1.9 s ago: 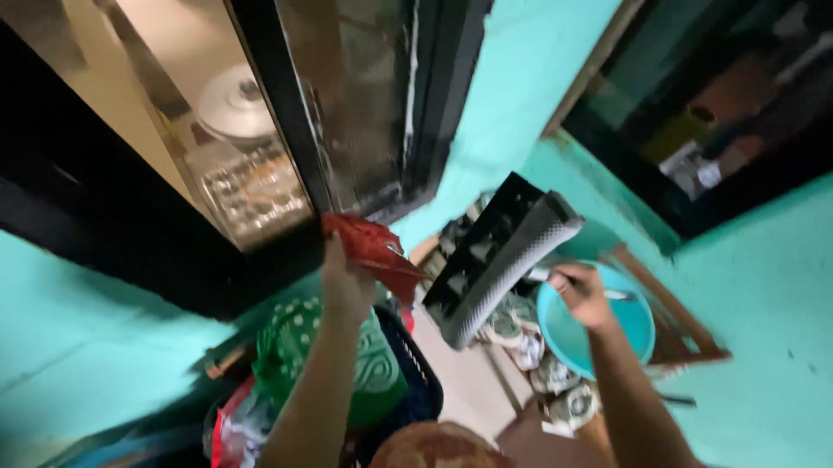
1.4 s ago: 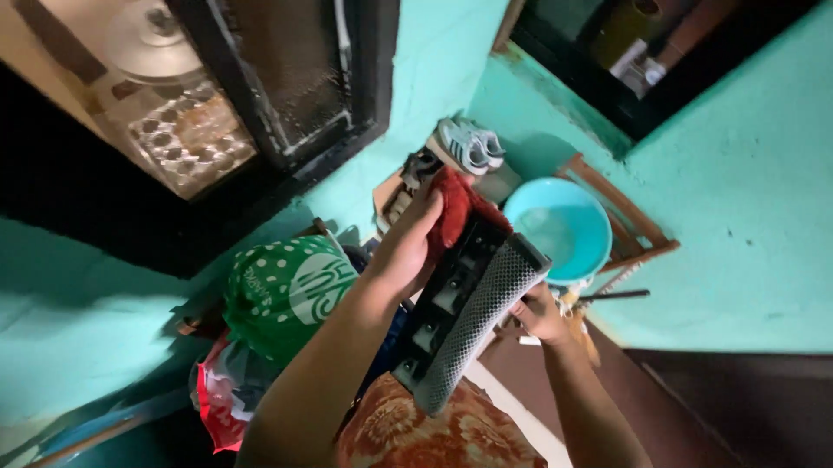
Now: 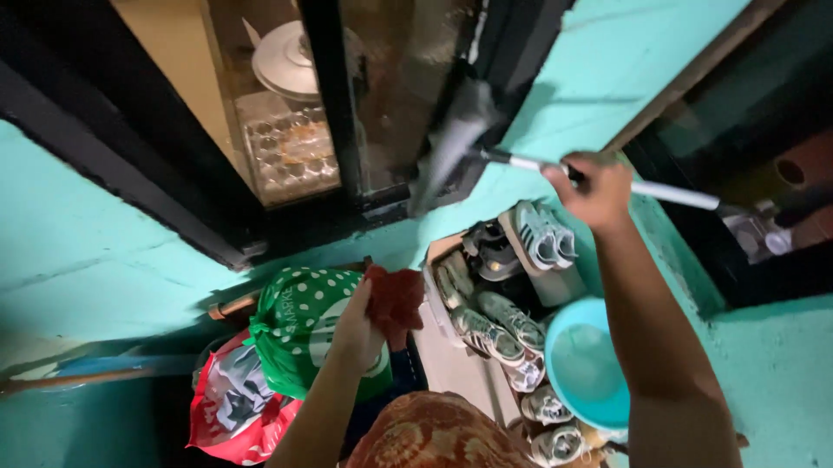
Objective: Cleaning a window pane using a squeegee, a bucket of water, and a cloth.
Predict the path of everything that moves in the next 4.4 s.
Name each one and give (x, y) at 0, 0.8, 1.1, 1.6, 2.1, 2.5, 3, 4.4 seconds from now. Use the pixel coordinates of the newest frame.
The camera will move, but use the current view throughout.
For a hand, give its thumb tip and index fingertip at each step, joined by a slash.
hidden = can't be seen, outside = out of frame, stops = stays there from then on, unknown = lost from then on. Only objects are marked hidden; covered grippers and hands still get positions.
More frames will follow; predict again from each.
long-handled squeegee with mesh pad: (521, 161) (455, 98) (461, 93) (527, 91) (549, 91) (557, 257) (571, 365) (442, 170)
red cloth: (394, 302) (351, 307) (352, 302) (366, 297) (374, 302) (385, 272) (502, 299) (318, 364)
left hand: (368, 273)/(394, 284) (319, 288)/(349, 280) (323, 285)/(355, 280) (341, 279)/(364, 273) (347, 288)/(365, 278) (360, 254)/(382, 255) (487, 281)/(501, 280) (288, 354)/(306, 344)
right hand: (544, 167)/(566, 173) (480, 103)/(497, 97) (486, 96)/(507, 91) (553, 96)/(576, 106) (576, 101)/(602, 111) (562, 252)/(574, 247) (583, 366)/(586, 375) (459, 173)/(476, 168)

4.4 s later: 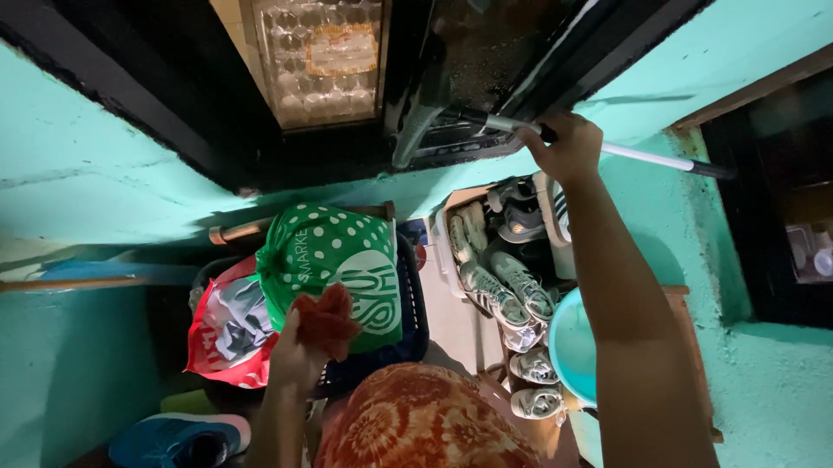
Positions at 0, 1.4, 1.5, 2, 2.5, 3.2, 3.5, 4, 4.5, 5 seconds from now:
long-handled squeegee with mesh pad: (497, 122) (511, 117) (517, 118) (568, 128) (576, 147) (549, 381) (541, 370) (532, 181) (520, 89) (585, 98)
red cloth: (327, 321) (330, 309) (329, 310) (345, 303) (338, 311) (534, 315) (487, 324) (343, 342) (326, 356) (330, 350)
left hand: (296, 308)/(315, 297) (301, 298)/(318, 286) (300, 299)/(313, 287) (318, 289)/(339, 277) (311, 296)/(335, 279) (517, 304)/(533, 292) (475, 320)/(487, 317) (331, 333)/(343, 324) (310, 352)/(320, 337) (309, 345)/(323, 333)
right hand: (519, 131)/(537, 127) (532, 120)/(553, 120) (539, 123)/(565, 128) (588, 137)/(612, 151) (594, 158)/(610, 177) (548, 377)/(553, 371) (553, 375)/(561, 367) (554, 193)/(575, 196) (546, 96)/(569, 99) (608, 112)/(633, 113)

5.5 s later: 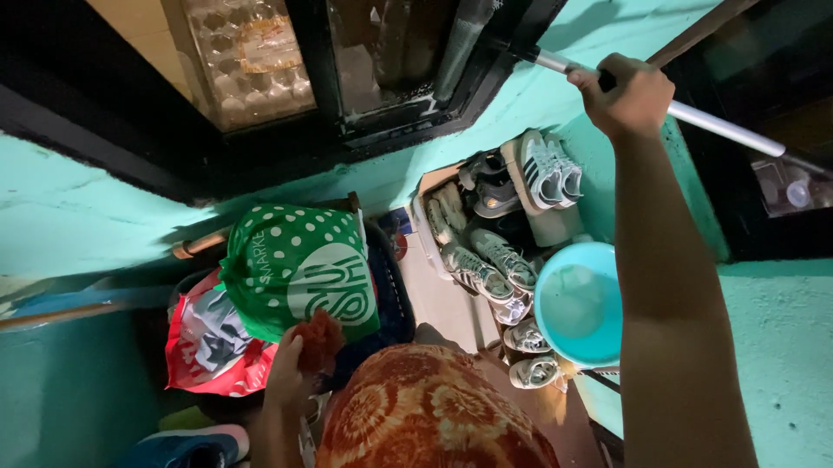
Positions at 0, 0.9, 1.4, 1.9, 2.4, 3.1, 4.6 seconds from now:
long-handled squeegee with mesh pad: (549, 61) (495, 352) (502, 273) (465, 178) (446, 118) (438, 109) (512, 104)
red cloth: (319, 342) (455, 301) (362, 349) (296, 378) (323, 370) (317, 363) (331, 357)
left hand: (297, 338)/(309, 325) (440, 307)/(451, 286) (364, 350)/(366, 339) (291, 383)/(293, 371) (315, 376)/(319, 368) (313, 372)/(314, 364) (327, 364)/(328, 352)
right hand: (567, 73)/(602, 86) (514, 361)/(520, 344) (512, 298)/(513, 304) (485, 190)/(494, 189) (464, 126)/(477, 117) (455, 115)/(467, 106) (533, 113)/(549, 114)

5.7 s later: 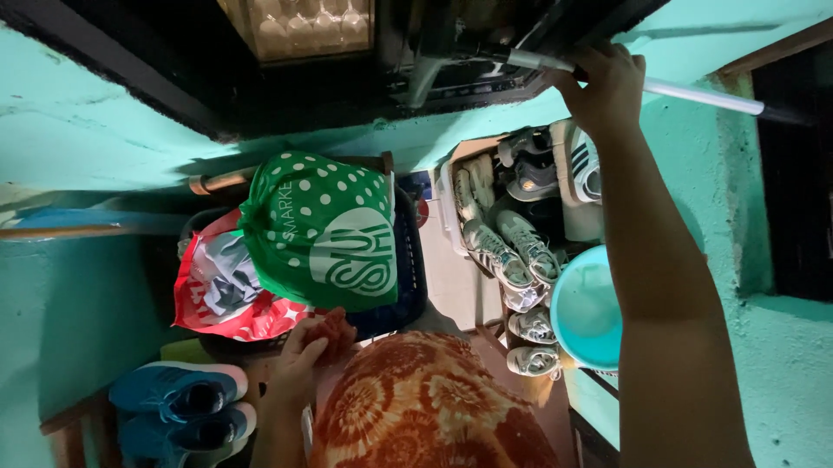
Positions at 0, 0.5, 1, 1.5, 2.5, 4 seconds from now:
long-handled squeegee with mesh pad: (521, 58) (504, 66) (541, 66) (598, 70) (494, 354) (605, 429)
red cloth: (332, 334) (331, 333) (332, 335) (346, 329) (480, 298) outside
left hand: (327, 341)/(328, 330) (326, 341)/(328, 328) (326, 344)/(330, 332) (340, 337)/(342, 328) (466, 297)/(477, 295) outside
right hand: (545, 70)/(559, 63) (529, 77)/(545, 69) (566, 76)/(587, 73) (621, 83)/(645, 91) (499, 359)/(503, 361) (584, 463)/(572, 441)

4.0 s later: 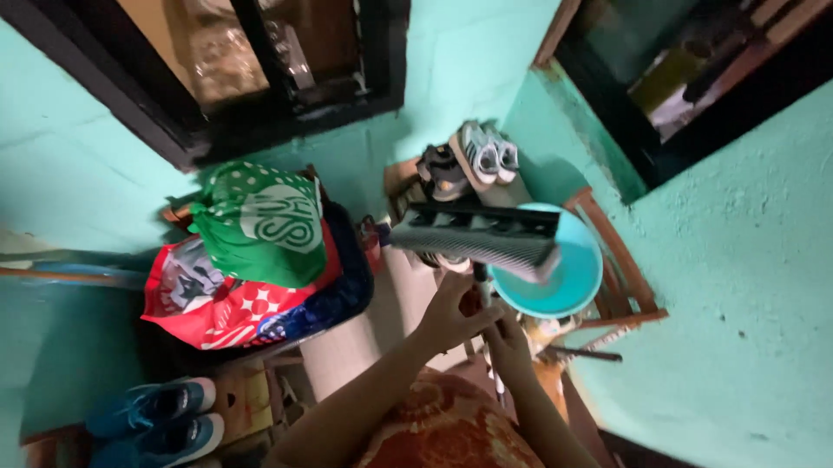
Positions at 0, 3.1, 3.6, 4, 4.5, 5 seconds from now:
long-handled squeegee with mesh pad: (479, 266) (275, 240) (253, 240) (242, 250) (237, 263) (239, 252)
red cloth: (470, 303) hidden outside outside (373, 45) (379, 90)
left hand: (499, 305)/(478, 306) (311, 235)/(311, 242) (286, 239)/(289, 239) (277, 248)/(282, 249) (274, 264)/(275, 269) (262, 251)/(273, 254)

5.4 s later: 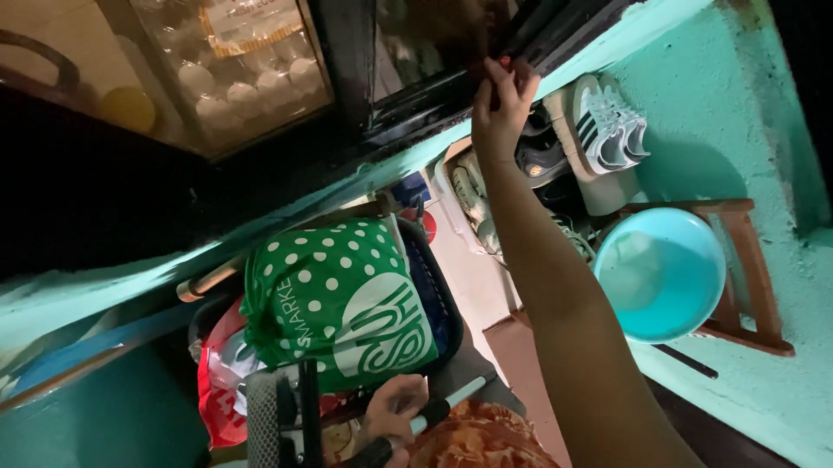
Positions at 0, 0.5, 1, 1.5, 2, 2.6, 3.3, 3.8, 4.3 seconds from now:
long-handled squeegee with mesh pad: (368, 452) (365, 465) outside outside outside outside outside outside hidden
red cloth: (504, 68) (469, 75) (407, 106) (346, 144) (313, 152) (280, 136) outside (15, 20) hidden
black-framed sliding window pane: (436, 42) (436, 42) (422, 57) (377, 72) (328, 76) (315, 67) (216, 140) hidden hidden
left hand: (405, 444)/(413, 438) (412, 452)/(411, 452) (394, 464)/(400, 464) outside/(392, 437) outside outside outside (372, 456)/(373, 452) unknown
right hand: (490, 79)/(487, 62) (465, 90)/(470, 84) (407, 114)/(413, 111) (347, 139)/(358, 136) (315, 149)/(321, 139) (285, 133)/(286, 114) outside outside unknown

